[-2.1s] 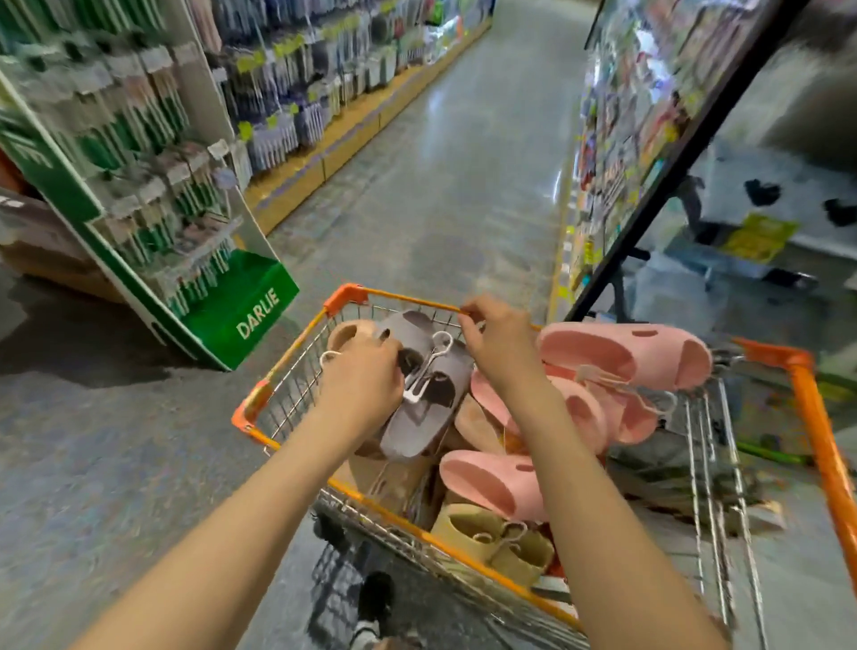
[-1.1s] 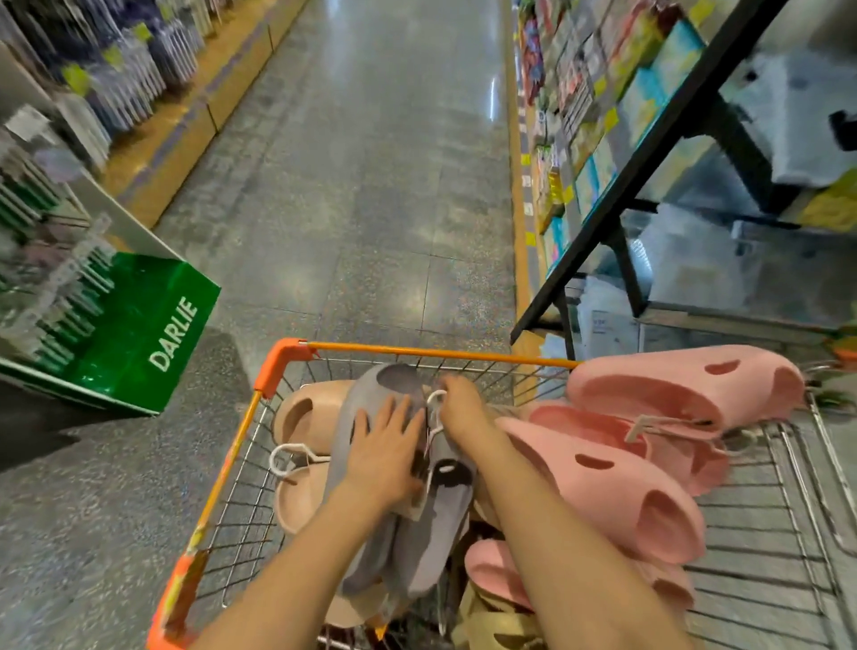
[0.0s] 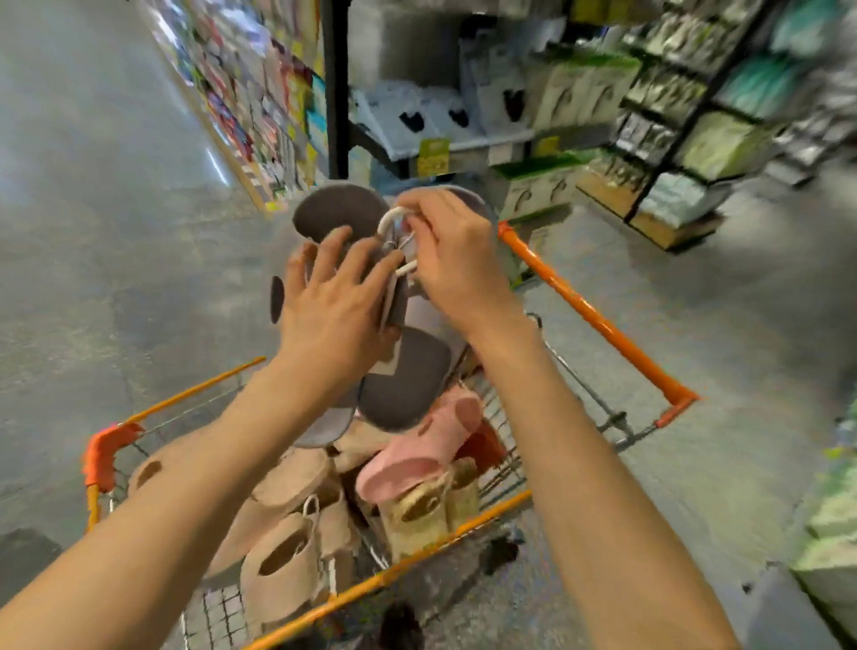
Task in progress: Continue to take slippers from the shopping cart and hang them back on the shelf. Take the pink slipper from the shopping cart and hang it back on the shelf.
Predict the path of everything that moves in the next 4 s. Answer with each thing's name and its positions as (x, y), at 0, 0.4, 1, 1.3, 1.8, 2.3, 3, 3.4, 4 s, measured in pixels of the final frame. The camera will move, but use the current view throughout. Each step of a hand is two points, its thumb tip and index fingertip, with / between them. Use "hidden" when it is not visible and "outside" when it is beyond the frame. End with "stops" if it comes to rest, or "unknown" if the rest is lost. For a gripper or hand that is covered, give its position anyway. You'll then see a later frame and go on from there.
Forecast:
gray slipper pair: (375, 315) outside outside outside outside outside outside outside hidden
left hand: (381, 332)/(387, 259) outside outside outside outside outside outside outside outside
right hand: (420, 218)/(405, 203) outside unknown

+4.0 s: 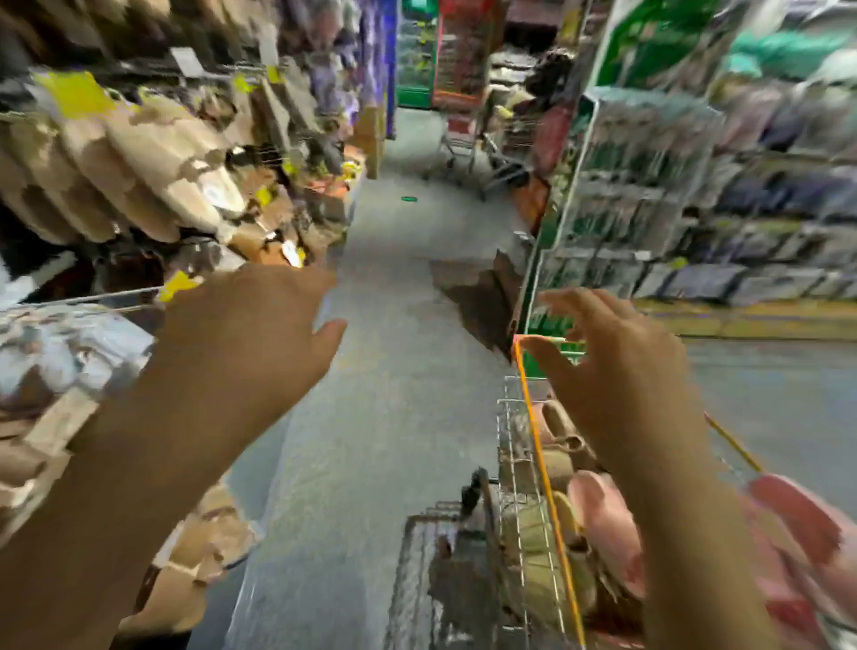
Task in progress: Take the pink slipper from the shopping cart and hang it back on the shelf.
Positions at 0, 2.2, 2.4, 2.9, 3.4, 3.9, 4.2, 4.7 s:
pink slipper pair: (629, 536) (658, 491) (657, 492) (654, 495) (652, 497) (650, 505) stops
white plastic slipper hanger: hidden hidden hidden hidden (581, 450) (604, 453) (605, 465) (634, 477)
left hand: (360, 301)/(351, 260) (553, 493)/(553, 491) unknown
right hand: (521, 343)/(537, 303) (707, 474)/(715, 482) unknown

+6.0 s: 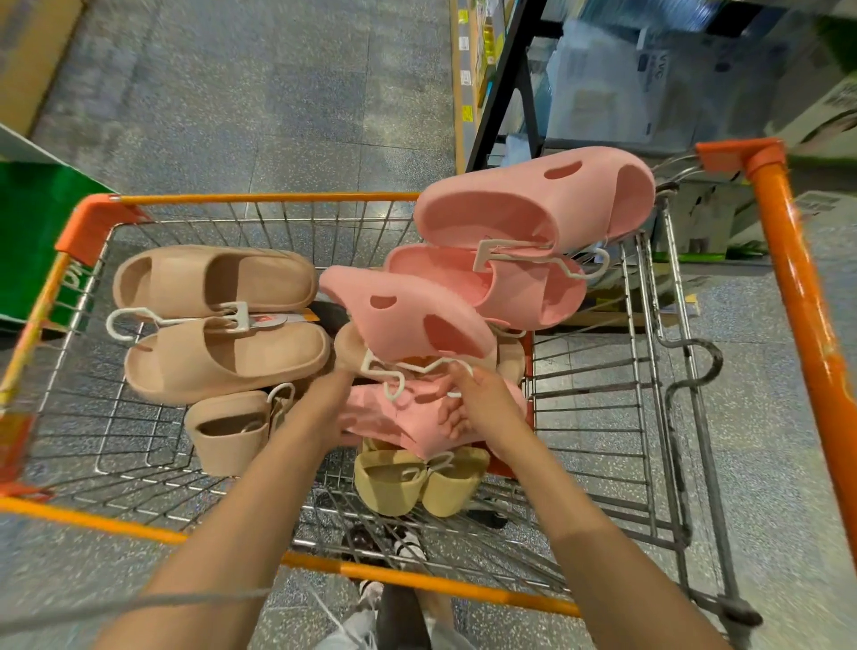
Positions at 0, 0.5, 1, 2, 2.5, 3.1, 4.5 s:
pink slipper pair: (415, 362) (412, 357) (384, 354) (384, 354) (384, 354) (371, 360) (389, 347)
white plastic slipper hanger: (412, 369) (403, 363) (361, 345) (286, 352) (312, 373) (337, 382) (389, 344)
left hand: (359, 373)/(363, 384) (378, 364)/(399, 374) (367, 397)/(347, 351) (329, 367)/(355, 358) (337, 381)/(347, 386) (350, 403)/(357, 382) (346, 361)/(362, 352)
right hand: (452, 361)/(441, 392) (444, 358)/(432, 392) (409, 372)/(407, 371) (343, 373)/(350, 366) (375, 395)/(362, 390) (368, 305)/(394, 321) (453, 342)/(435, 340)

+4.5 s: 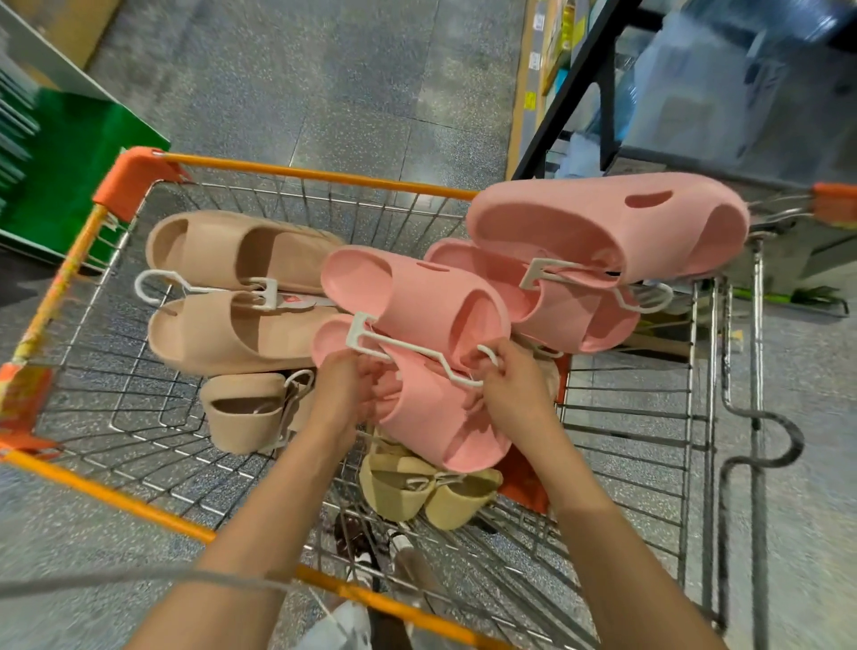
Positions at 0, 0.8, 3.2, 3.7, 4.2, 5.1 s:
pink slipper pair: (418, 355) outside hidden hidden hidden hidden
white plastic slipper hanger: (418, 352) outside hidden hidden hidden hidden

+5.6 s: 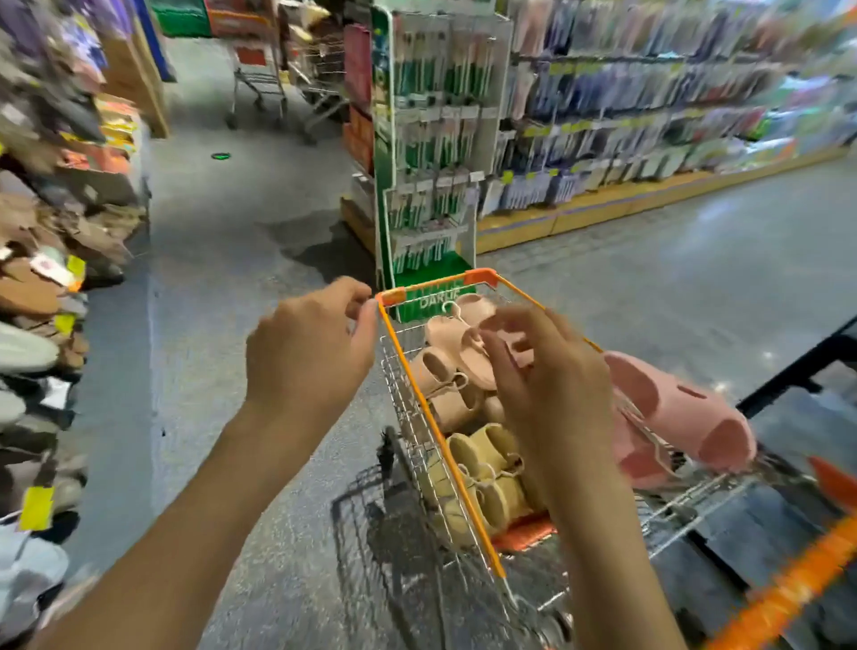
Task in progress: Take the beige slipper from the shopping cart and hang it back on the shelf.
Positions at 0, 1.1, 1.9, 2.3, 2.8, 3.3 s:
pink slipper pair: (663, 422) (643, 392) (637, 407) (650, 395) outside hidden
left hand: (370, 294)/(369, 289) (606, 376)/(613, 354) (653, 425)/(645, 434) (638, 385)/(634, 392) (833, 424)/(810, 437) unknown
right hand: (487, 329)/(493, 318) (707, 447)/(734, 436) (680, 441)/(698, 442) (715, 434)/(716, 425) outside unknown

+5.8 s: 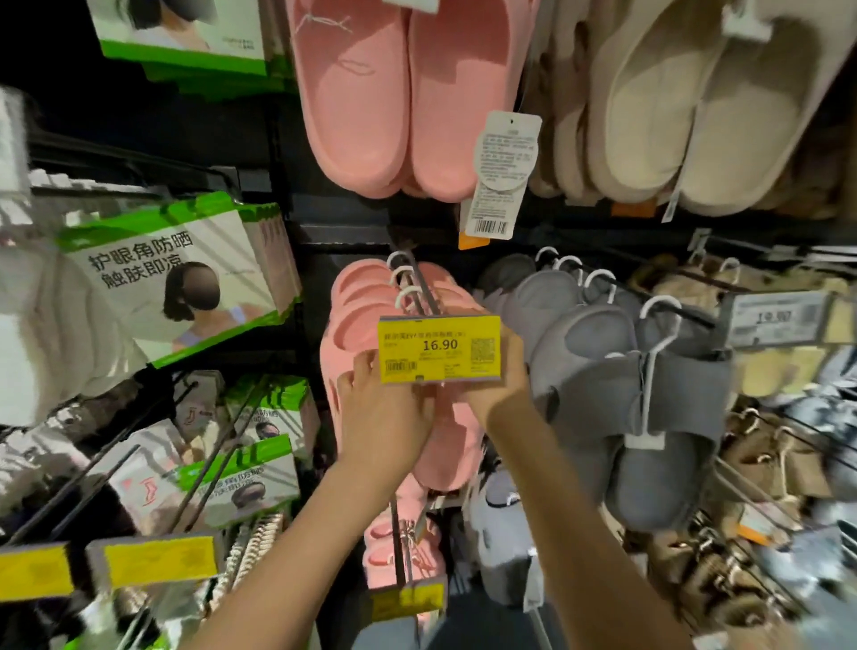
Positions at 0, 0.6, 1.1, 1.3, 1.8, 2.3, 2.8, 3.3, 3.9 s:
left hand: (425, 390)/(423, 387) outside unknown
right hand: (449, 340)/(451, 321) outside unknown

